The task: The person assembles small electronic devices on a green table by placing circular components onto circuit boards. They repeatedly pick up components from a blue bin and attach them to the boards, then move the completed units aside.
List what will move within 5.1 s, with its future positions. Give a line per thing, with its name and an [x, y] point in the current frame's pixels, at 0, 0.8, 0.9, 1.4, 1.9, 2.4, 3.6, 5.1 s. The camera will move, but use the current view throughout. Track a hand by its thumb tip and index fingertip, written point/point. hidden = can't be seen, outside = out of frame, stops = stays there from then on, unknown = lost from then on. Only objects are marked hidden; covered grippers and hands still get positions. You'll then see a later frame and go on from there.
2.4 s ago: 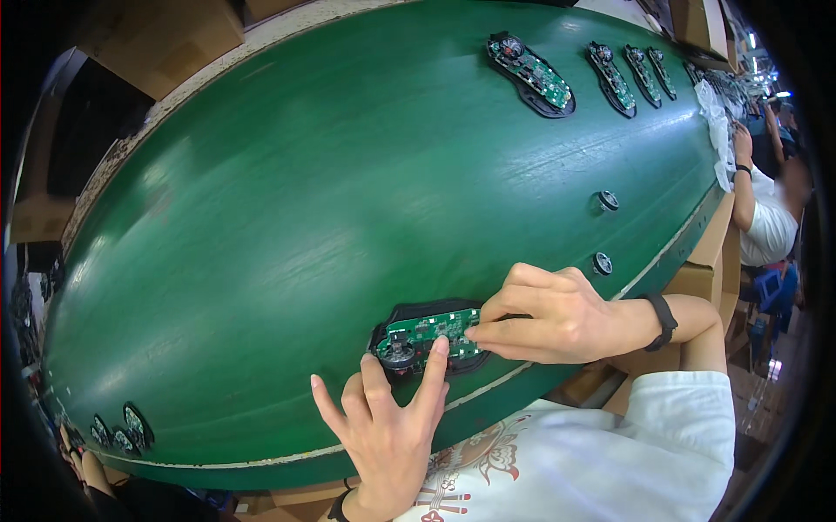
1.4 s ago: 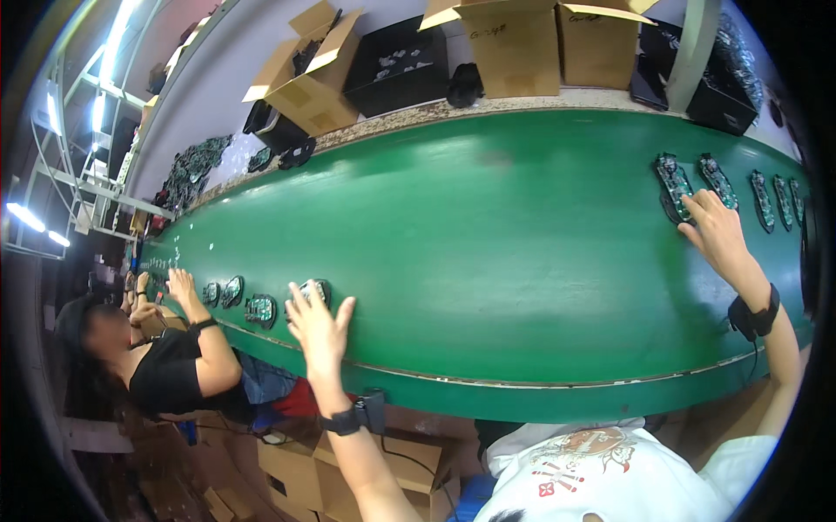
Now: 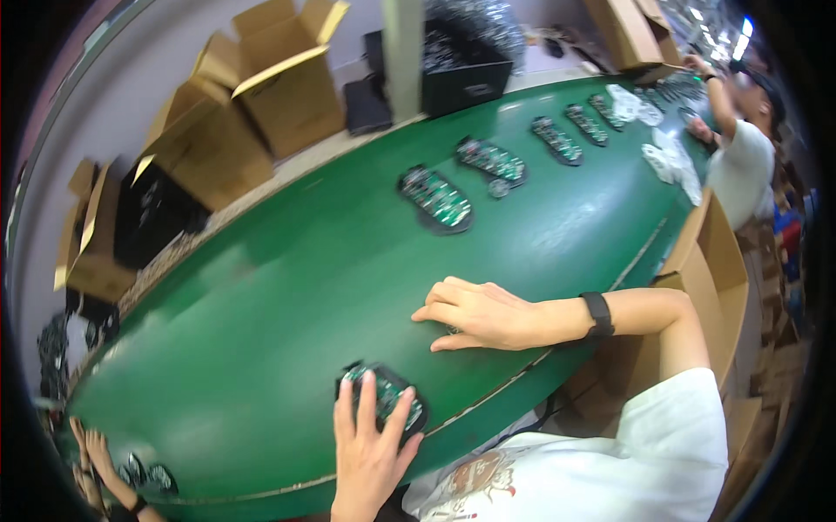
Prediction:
black mouse base with green circuit board: [381, 399] [393, 391] [395, 391] [402, 389] [414, 383] [424, 378] [435, 401] [455, 385]
black and silver scroll wheel: [452, 328] [373, 384] [366, 389] [355, 381] [367, 376] [367, 371] [384, 388] [393, 381]
left hand: [411, 439]/[408, 394] [414, 432]/[397, 394] [415, 430]/[396, 395] [419, 429]/[403, 388] [416, 426]/[402, 387] [416, 425]/[405, 383] [419, 433]/[413, 394] [425, 418]/[420, 385]
right hand: [438, 349]/[415, 318] [405, 391]/[373, 370] [399, 396]/[367, 377] [397, 377]/[360, 365] [410, 379]/[380, 364] [424, 375]/[384, 363] [438, 399]/[431, 391] [447, 393]/[443, 382]

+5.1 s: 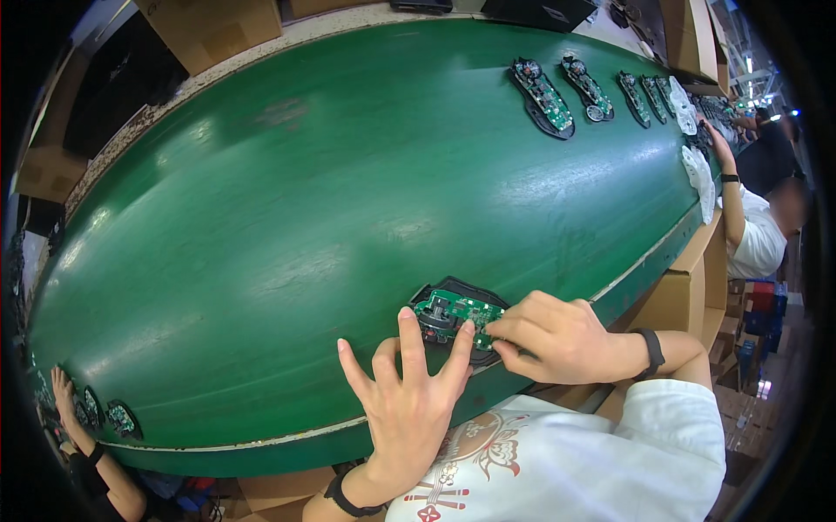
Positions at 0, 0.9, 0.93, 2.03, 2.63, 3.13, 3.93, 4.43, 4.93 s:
black mouse base with green circuit board: [457, 320] [106, 413] stops
black mouse base with green circuit board: [587, 87] [587, 87] [587, 87] [437, 333] [446, 319] [449, 309] [449, 318] [450, 315] [457, 302]
black and silver scroll wheel: [594, 114] hidden hidden [445, 300] [424, 297] [425, 292] [426, 309] [427, 304] [425, 299]
left hand: [456, 367]/[466, 328] [296, 268]/[254, 218] [270, 283]/[218, 242] [455, 382]/[463, 338] [447, 358]/[449, 311] [446, 353]/[451, 311] [443, 379]/[459, 328] [446, 370]/[462, 319] [440, 378]/[450, 323]
right hand: [499, 343]/[499, 329] [622, 109]/[614, 95] [624, 107]/[616, 93] [462, 320]/[430, 289] [440, 309]/[421, 281] [474, 305]/[423, 277] [504, 326]/[500, 312] [495, 332]/[485, 318] [503, 341]/[486, 313]

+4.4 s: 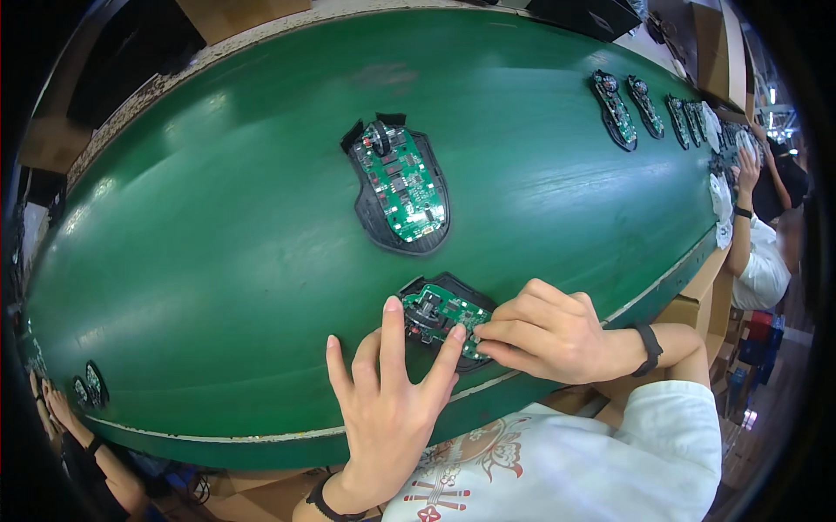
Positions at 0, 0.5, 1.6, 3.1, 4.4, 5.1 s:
black mouse base with green circuit board: [448, 320] [456, 308] [458, 287] [119, 391] stops
black mouse base with green circuit board: [614, 110] [614, 110] [614, 110] [522, 118] hidden hidden
black and silver scroll wheel: [426, 311] [426, 302] [436, 282] hidden hidden hidden
left hand: [439, 377]/[460, 329] [431, 384]/[448, 333] [398, 408]/[392, 375] [369, 411]/[356, 384] [417, 412]/[414, 408] [468, 413]/[461, 417]
right hand: [492, 345]/[484, 330] [499, 353]/[485, 325] [508, 349]/[493, 317] [552, 183]/[535, 142] [321, 430]/[313, 438] [359, 453]/[352, 463]

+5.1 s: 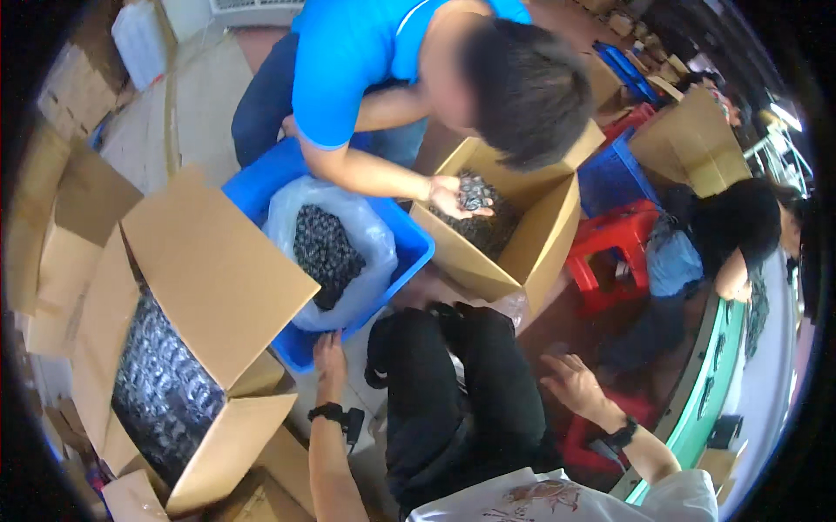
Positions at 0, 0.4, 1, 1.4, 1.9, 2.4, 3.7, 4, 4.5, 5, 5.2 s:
handful of scroll wheels: hidden hidden hidden hidden hidden [437, 408] [430, 414] [431, 407] [456, 348] hidden hidden
left hand: [337, 345]/[340, 333] [335, 303]/[338, 290] [354, 318]/[347, 299] [333, 300]/[333, 294] [359, 300]/[360, 289] [459, 426]/[463, 390] [403, 379]/[440, 351] [397, 371]/[441, 347] [488, 392]/[487, 357] [326, 315]/[320, 303] [327, 299]/[322, 292]
right hand: [545, 387]/[546, 362] [500, 372]/[500, 351] [504, 369]/[505, 360] [490, 362]/[496, 355] [461, 356]/[454, 343] [439, 381]/[414, 390] [481, 367]/[443, 364] [468, 357]/[438, 361] [454, 325]/[449, 332] [505, 274]/[501, 274] [464, 342]/[469, 314]

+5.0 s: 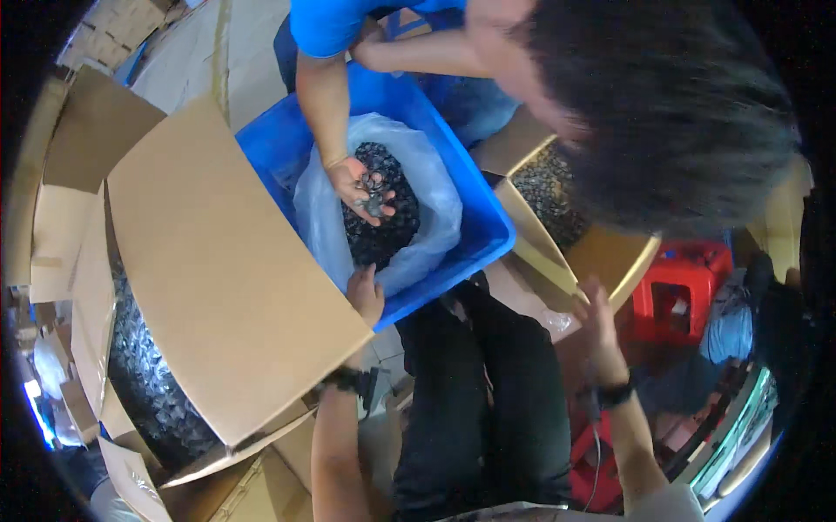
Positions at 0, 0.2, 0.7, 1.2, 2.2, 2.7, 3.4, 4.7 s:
handful of scroll wheels: hidden hidden hidden hidden [494, 432] [495, 476] [500, 494] [497, 481]
left hand: [379, 282]/[374, 265] [382, 256]/[376, 245] [398, 281]/[387, 248] [395, 281]/[396, 267] [510, 407]/[517, 400] [508, 446]/[528, 437] [495, 482]/[517, 426] [472, 455]/[529, 425]
right hand: [594, 288]/[586, 282] [538, 369]/[553, 336] [545, 366]/[553, 344] [540, 366]/[549, 346] [547, 389]/[498, 378] [538, 441]/[502, 426] [542, 489]/[520, 459] [580, 452]/[559, 427]

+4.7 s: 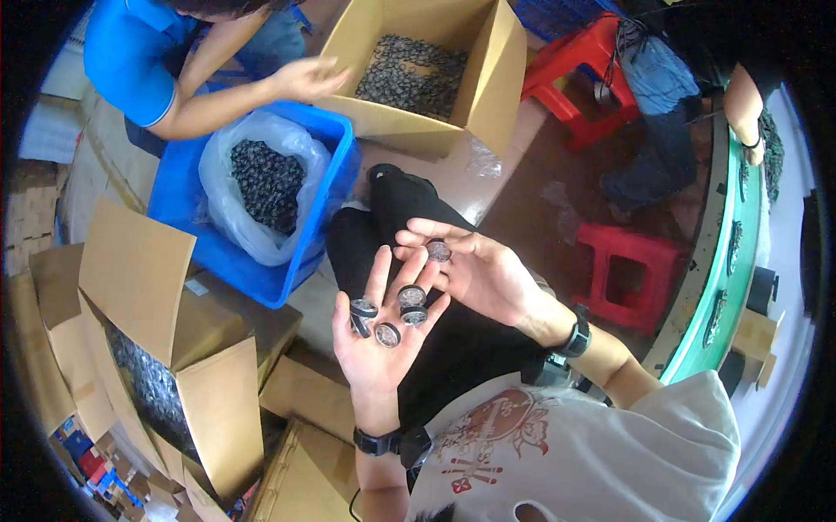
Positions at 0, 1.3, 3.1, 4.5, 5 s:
handful of scroll wheels: [391, 317] [403, 297] hidden hidden hidden
left hand: [326, 293]/[382, 244] [338, 280]/[401, 235] [328, 264]/[323, 252] [347, 295]/[343, 276] [381, 300]/[381, 267]
right hand: [448, 237]/[407, 226] [481, 231]/[429, 212] [490, 352]/[478, 334] [477, 265]/[474, 253] [457, 278]/[461, 269]

